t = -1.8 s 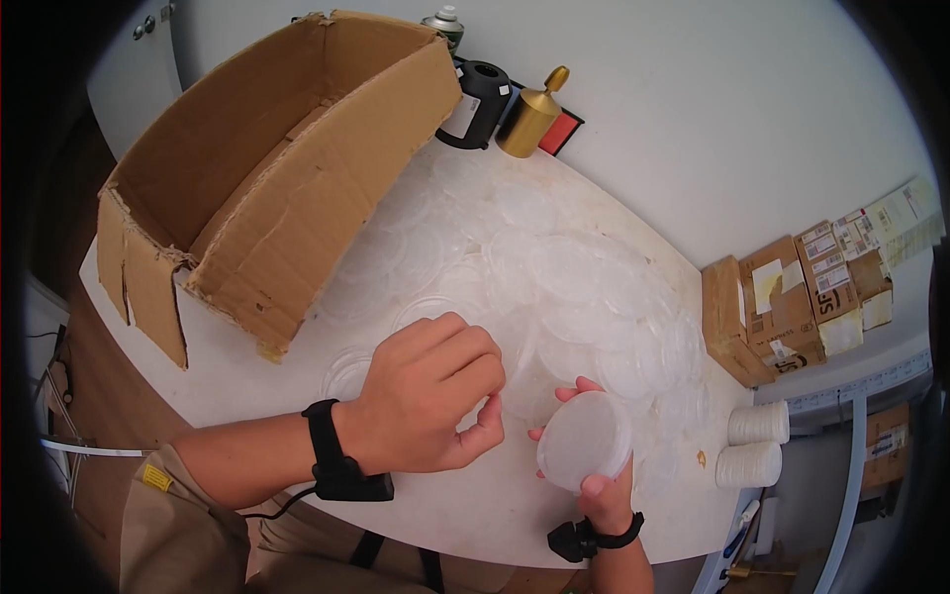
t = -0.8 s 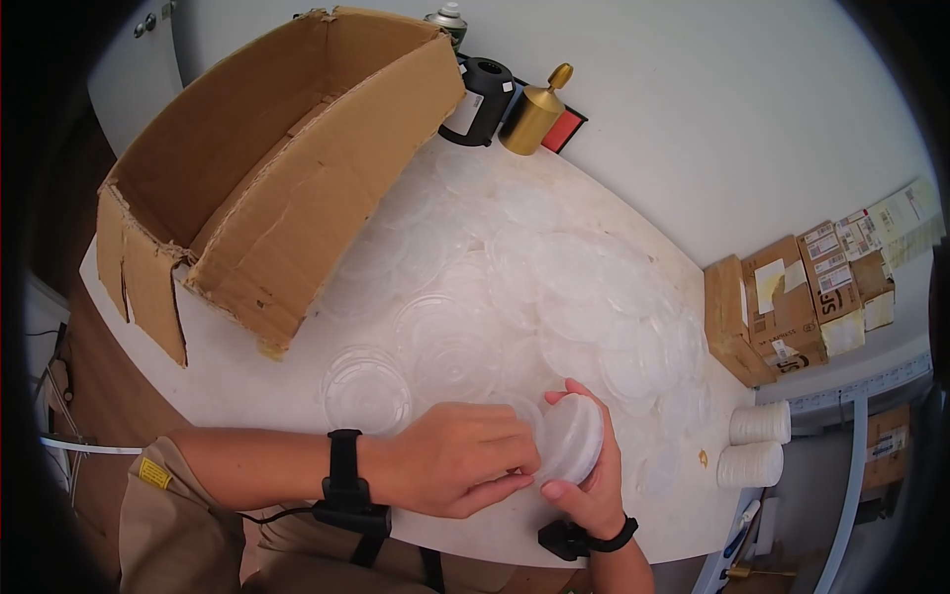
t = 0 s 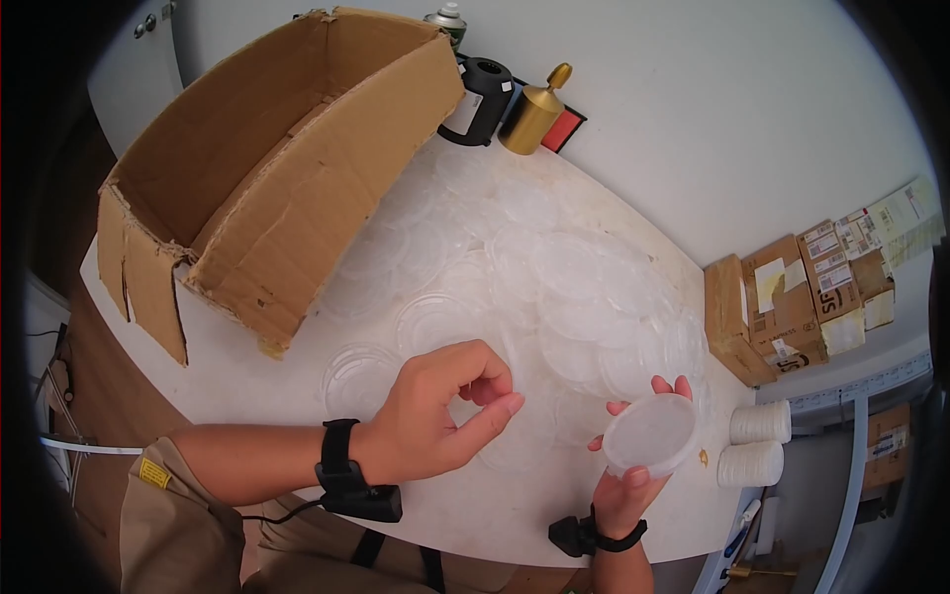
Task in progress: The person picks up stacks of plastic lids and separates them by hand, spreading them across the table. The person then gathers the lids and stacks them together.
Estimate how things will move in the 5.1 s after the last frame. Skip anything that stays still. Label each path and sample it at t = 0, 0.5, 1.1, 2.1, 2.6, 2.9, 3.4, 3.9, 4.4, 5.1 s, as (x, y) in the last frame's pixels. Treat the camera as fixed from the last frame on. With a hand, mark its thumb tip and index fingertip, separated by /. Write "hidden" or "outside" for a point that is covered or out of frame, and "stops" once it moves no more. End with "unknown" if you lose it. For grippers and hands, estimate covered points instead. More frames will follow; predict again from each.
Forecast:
short stack of clear plastic lids: (650, 435) (566, 443) (558, 444) (559, 445) (566, 443) (567, 441) (552, 436) (557, 444) stops
left hand: (510, 406)/(500, 398) (527, 481)/(521, 462) (524, 492)/(533, 470) (522, 491)/(526, 487) (519, 484)/(522, 482) stops
right hand: (644, 470)/(680, 380) (543, 496)/(575, 378) (531, 496)/(563, 381) (521, 505)/(559, 384) (539, 496)/(554, 390) (536, 484)/(579, 409) (537, 482)/(550, 465) (543, 482)/(557, 469) (543, 480)/(554, 471) (537, 484)/(551, 477)

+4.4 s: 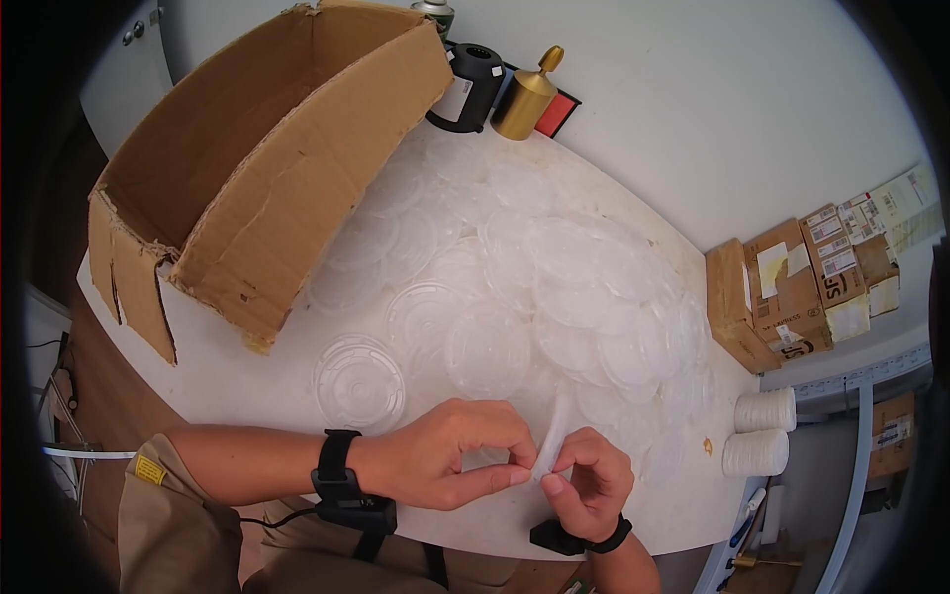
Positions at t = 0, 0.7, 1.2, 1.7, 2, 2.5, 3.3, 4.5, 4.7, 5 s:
left hand: (517, 476)/(517, 475) (518, 475)/(522, 474) (518, 479)/(524, 478) (516, 476)/(522, 475) (519, 469)/(519, 464) (521, 488)/(521, 468) (520, 486)/(519, 474) (523, 472)/(513, 451) (524, 481)/(518, 468) (521, 483)/(518, 470)
right hand: (541, 473)/(551, 464) (535, 478)/(548, 470) (534, 480)/(547, 469) (525, 488)/(543, 471) (524, 482)/(539, 470) (532, 477)/(548, 469) (534, 478)/(544, 472) (551, 468)/(558, 463) (540, 471)/(547, 464) (539, 471)/(547, 466)

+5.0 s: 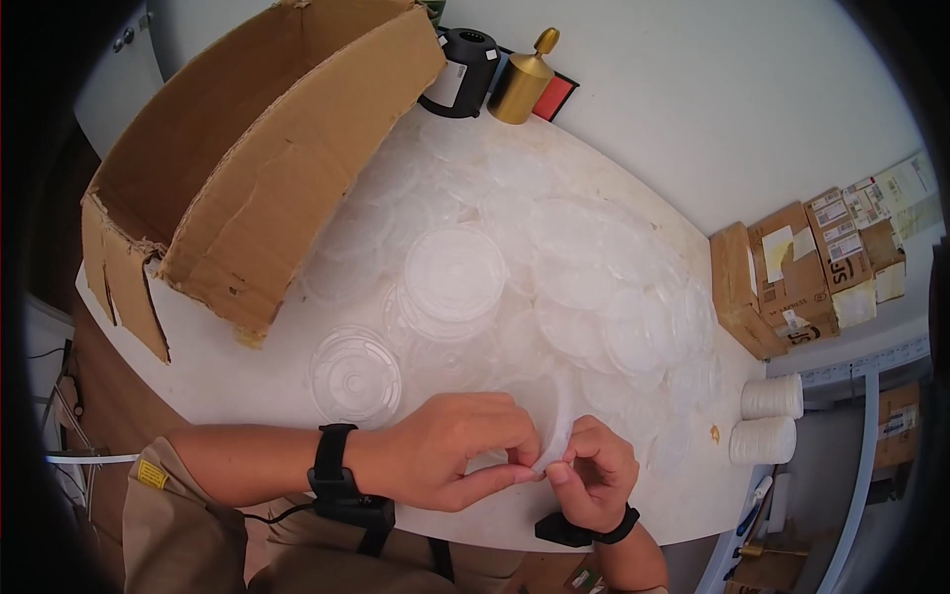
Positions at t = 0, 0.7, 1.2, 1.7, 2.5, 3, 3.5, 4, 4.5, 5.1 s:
short stack of clear plastic lids: (546, 420) (563, 411) (555, 415) (603, 371) hidden hidden hidden hidden hidden hidden
left hand: (525, 475)/(521, 462) (485, 381)/(480, 374) (516, 459)/(511, 450) (474, 366)/(477, 363) (484, 461)/(522, 447) (514, 460)/(576, 392) (524, 449)/(581, 384) (537, 446)/(545, 433) (525, 463)/(516, 450) (520, 455)/(518, 436)
right hand: (543, 462)/(551, 457) (577, 452)/(583, 453) (546, 457)/(553, 451) (630, 418)/(624, 414) (607, 404)/(617, 387) (604, 416)/(642, 374) (643, 432)/(704, 374) (766, 439)/(799, 472) (740, 433)/(772, 451) (730, 453)/(764, 458)

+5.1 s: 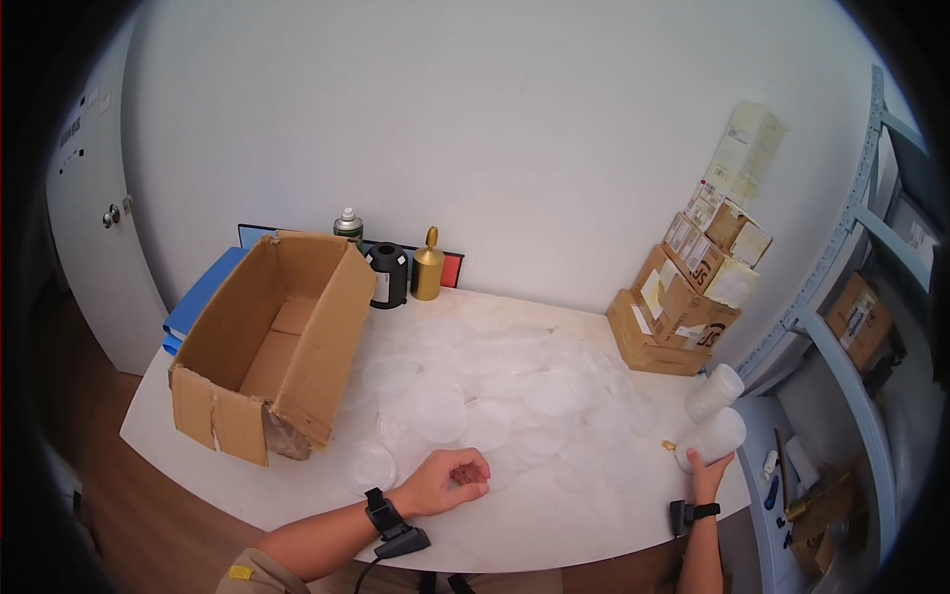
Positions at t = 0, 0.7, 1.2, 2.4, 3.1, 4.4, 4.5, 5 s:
tall stack of clear plastic lids: (712, 440) (601, 466) (475, 475) (457, 485) (461, 478) stops
left hand: (486, 489)/(482, 480) (488, 491)/(490, 448) (463, 502)/(470, 427) (445, 493)/(458, 441) (458, 502)/(461, 436) stops
right hand: (691, 451)/(729, 438) (568, 506)/(594, 459) (472, 527)/(465, 468) (459, 538)/(457, 461) (480, 504)/(496, 444) (497, 481)/(500, 475) (501, 475)/(506, 467) (562, 422)/(568, 415)

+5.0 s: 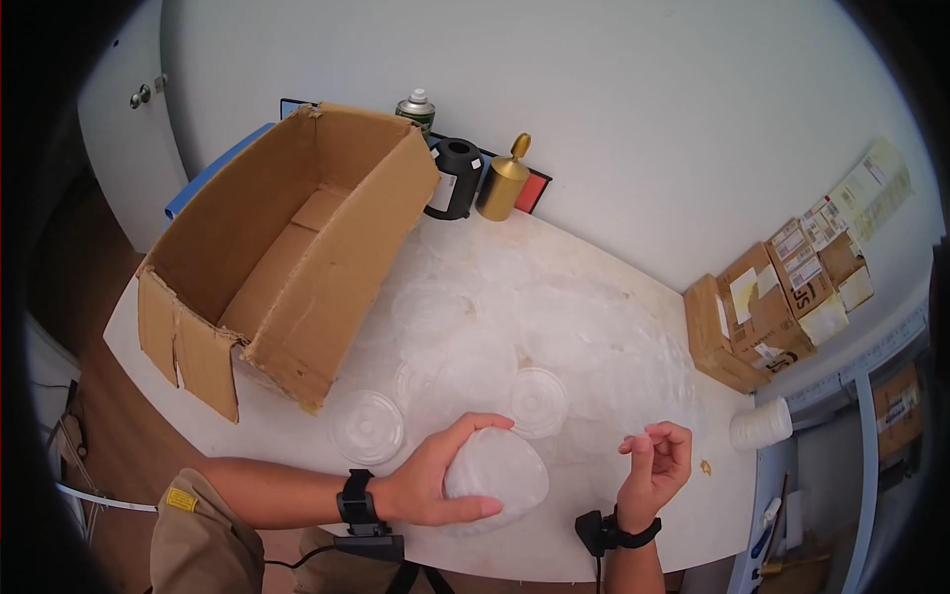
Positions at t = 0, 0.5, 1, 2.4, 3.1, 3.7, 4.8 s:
right hand: (638, 435)/(647, 427) (529, 507)/(535, 492) (531, 488)/(533, 486) (534, 494)/(538, 485) (631, 443)/(628, 438) (531, 499)/(535, 492) (596, 455)/(602, 440)

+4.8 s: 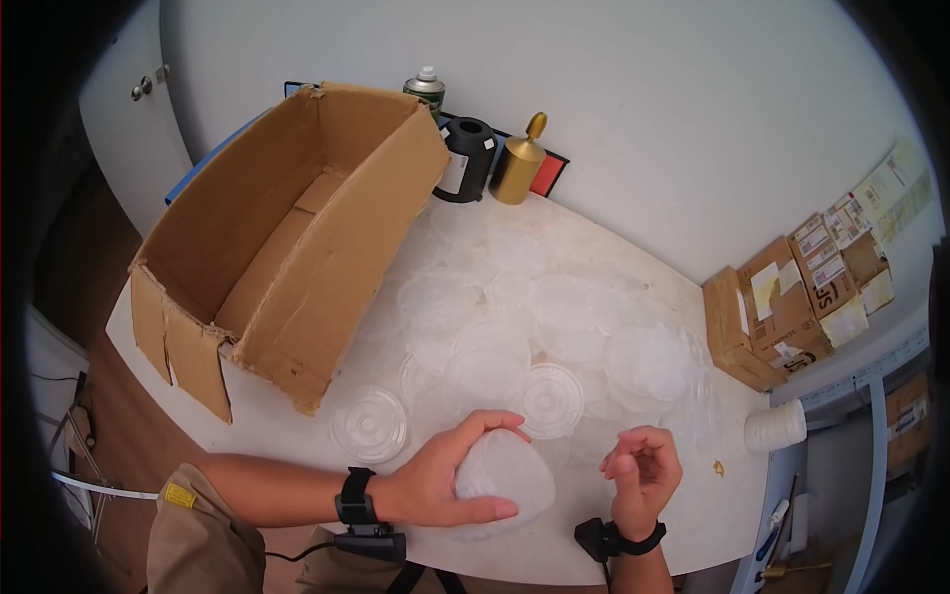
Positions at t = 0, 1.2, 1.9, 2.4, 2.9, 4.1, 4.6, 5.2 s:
right hand: (611, 460)/(618, 444) (554, 495)/(563, 471) (602, 466)/(604, 464) (599, 447)/(617, 400) (544, 502)/(551, 499) (605, 464)/(609, 438) (543, 505)/(550, 501) (665, 429)/(670, 403)

